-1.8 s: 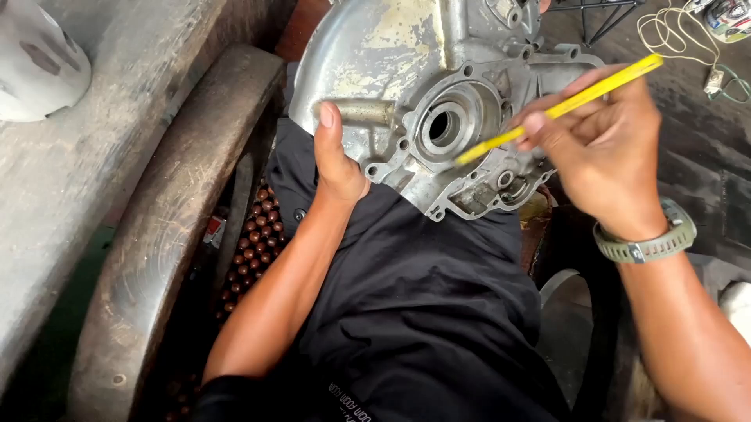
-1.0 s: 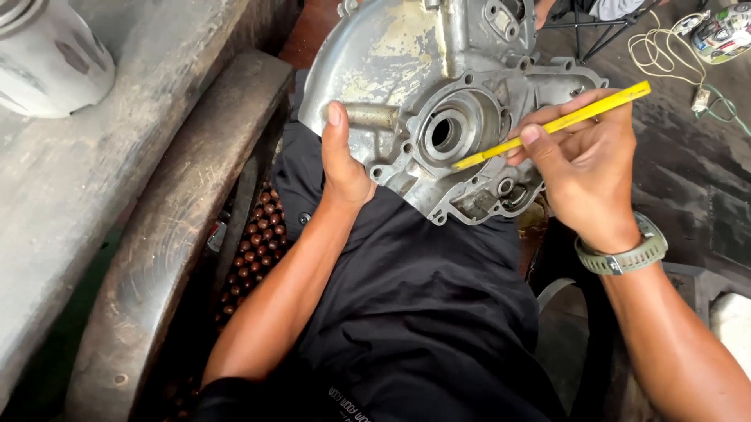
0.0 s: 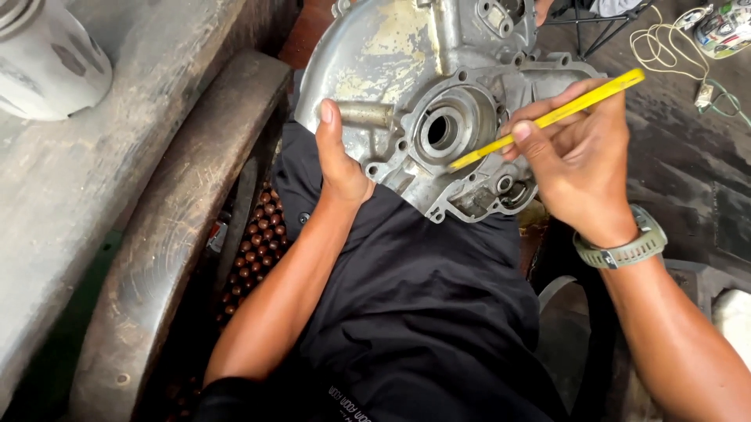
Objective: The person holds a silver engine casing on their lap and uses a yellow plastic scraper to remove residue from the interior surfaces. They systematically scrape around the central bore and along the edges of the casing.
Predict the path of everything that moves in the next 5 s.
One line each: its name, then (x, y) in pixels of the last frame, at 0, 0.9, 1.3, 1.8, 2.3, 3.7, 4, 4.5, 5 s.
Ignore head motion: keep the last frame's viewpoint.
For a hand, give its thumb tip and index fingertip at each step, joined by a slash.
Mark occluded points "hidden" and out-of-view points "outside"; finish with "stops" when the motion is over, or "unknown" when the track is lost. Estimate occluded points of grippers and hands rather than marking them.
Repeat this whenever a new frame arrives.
yellow plastic scraper: (547, 120) (539, 129) (542, 131) (586, 115) (554, 127) (490, 142) (452, 153) (457, 148) (439, 164)
left hand: (335, 108)/(370, 124) (329, 104)/(344, 81) (328, 100)/(369, 95) (322, 97)/(322, 92) (318, 89)/(343, 65) (316, 88)/(357, 59) (318, 88)/(362, 82) (316, 94)/(318, 89) (316, 92)/(337, 71)
right hand: (518, 123)/(561, 106) (512, 132)/(556, 115) (519, 137)/(558, 119) (603, 105)/(620, 101) (569, 121)/(571, 116) (505, 154)/(506, 142) (475, 166)/(475, 171) (471, 160)/(478, 173) (459, 178)/(463, 191)

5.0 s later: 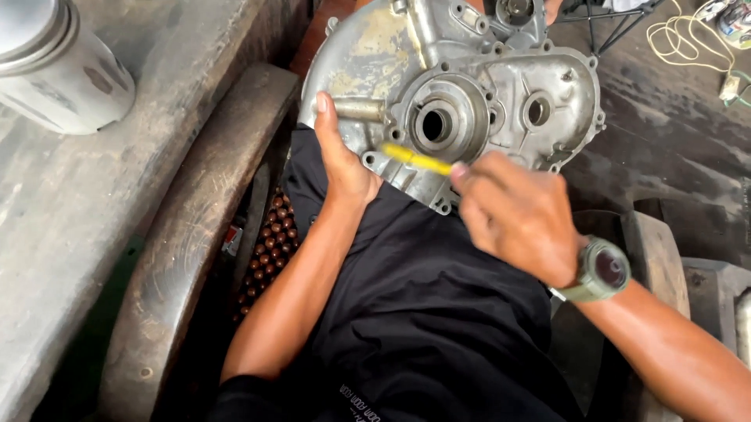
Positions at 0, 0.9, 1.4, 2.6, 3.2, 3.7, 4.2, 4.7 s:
yellow plastic scraper: (441, 166) (450, 156) (451, 162) (430, 182) (425, 181) (437, 173) (432, 176) (414, 184)
left hand: (322, 101)/(343, 80) (324, 99)/(362, 86) (323, 105)/(324, 99) (323, 108)/(331, 98) (332, 117)/(343, 97) (327, 118)/(346, 96) (326, 118)/(346, 96) (306, 112)/(352, 72)
right hand: (461, 180)/(465, 192) (467, 169)/(468, 176) (469, 170)/(470, 181) (452, 192)/(447, 193) (447, 191)/(448, 206) (461, 177)/(469, 200) (457, 187)/(456, 201) (438, 188)/(442, 208)

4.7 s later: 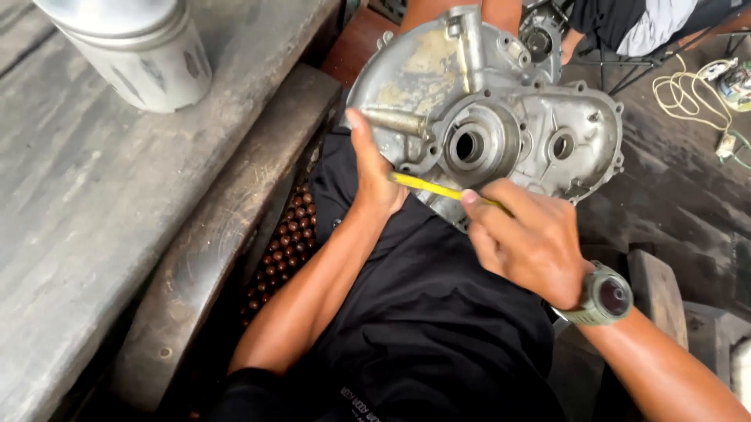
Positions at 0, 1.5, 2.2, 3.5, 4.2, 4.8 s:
yellow plastic scraper: (453, 195) (456, 175) (477, 161) (481, 162) (440, 177) (465, 161)
left hand: (348, 114)/(395, 81) (333, 104)/(387, 75) (337, 108)/(394, 79) (338, 114)/(345, 107) (336, 116)/(341, 110) (340, 111)/(342, 106)
right hand: (477, 202)/(477, 221) (434, 183)/(462, 181) (457, 164)/(488, 172) (457, 166)/(491, 178) (441, 179)/(467, 186) (467, 160)/(501, 177)

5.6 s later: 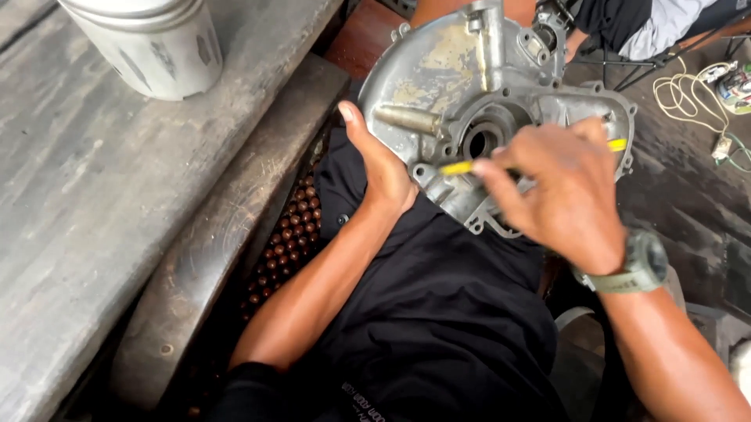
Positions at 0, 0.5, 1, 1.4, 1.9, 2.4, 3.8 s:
silver engine casing: (488, 113) (488, 112) (489, 113) (491, 111) (493, 112) (495, 112) (508, 120)
yellow plastic scraper: (474, 166) (451, 176) (441, 181) (477, 165) (452, 179) (447, 180) (663, 111)
left hand: (344, 110)/(346, 106) (342, 107)/(395, 84) (340, 103)/(404, 78) (342, 107)/(348, 109) (342, 106)/(403, 78) (344, 105)/(402, 77) (347, 106)/(410, 65)
right hand: (474, 165)/(502, 180) (453, 179)/(482, 188) (439, 174)/(476, 190) (477, 164)/(511, 178) (448, 174)/(479, 184) (447, 176)/(478, 194) (655, 104)/(667, 103)

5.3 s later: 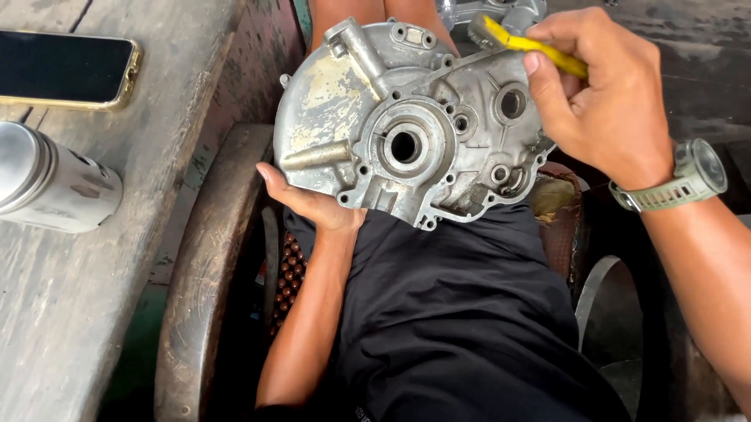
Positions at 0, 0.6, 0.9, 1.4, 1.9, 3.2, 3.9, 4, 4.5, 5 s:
silver engine casing: (417, 121) (420, 122) (420, 120) (422, 122) (422, 120) (423, 124) (433, 122) stops
yellow plastic scraper: (552, 54) (573, 40) (569, 48) (468, 106) (484, 129) (470, 122) (472, 121) (488, 142) (474, 127) (470, 126)
left hand: (258, 162)/(308, 95) (260, 162)/(305, 95) (259, 162)/(304, 93) (261, 163)/(305, 96) (264, 162)/(306, 97) (257, 171)/(301, 101) (267, 168)/(314, 97) (272, 170)/(314, 99) (275, 174)/(316, 98) (284, 172)/(323, 101)
right hand: (535, 55)/(536, 39) (558, 42)/(561, 26) (552, 50)/(557, 33) (488, 109)/(507, 130) (513, 136)/(515, 152) (481, 135)/(503, 158) (491, 133)/(506, 158) (508, 151)/(523, 181) (494, 141)/(509, 166) (495, 142)/(502, 159)

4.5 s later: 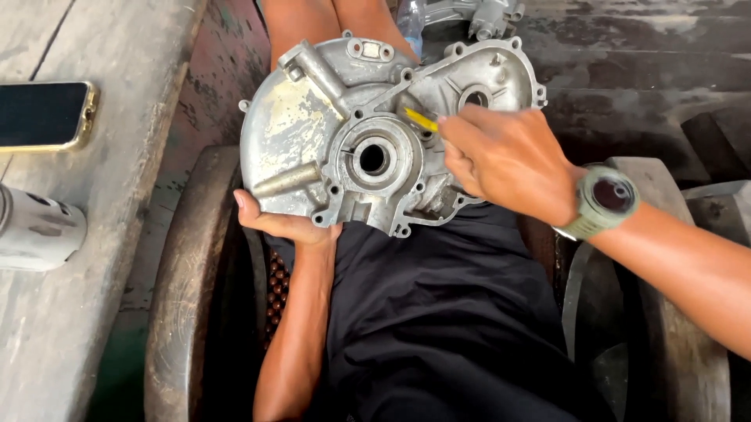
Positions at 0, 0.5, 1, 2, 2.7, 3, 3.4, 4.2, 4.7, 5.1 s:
yellow plastic scraper: (433, 127) (429, 126) (455, 145) (434, 129) (421, 123) (416, 119) (432, 134) (444, 137) (425, 121) (425, 121)
left hand: (236, 193)/(270, 115) (242, 190)/(275, 118) (239, 194)/(264, 123) (234, 193)/(263, 122) (238, 188)/(278, 124) (244, 183)/(282, 116) (246, 191)/(262, 119) (238, 186)/(261, 123) (237, 187)/(270, 124) (229, 191)/(257, 129)
right hand: (453, 138)/(471, 161) (455, 139)/(464, 155) (476, 154)/(478, 172) (458, 140)/(459, 154) (446, 133)/(444, 145) (438, 128)/(442, 146) (453, 146)/(456, 159) (464, 148)/(472, 173) (450, 133)/(455, 152) (451, 132)/(459, 153)

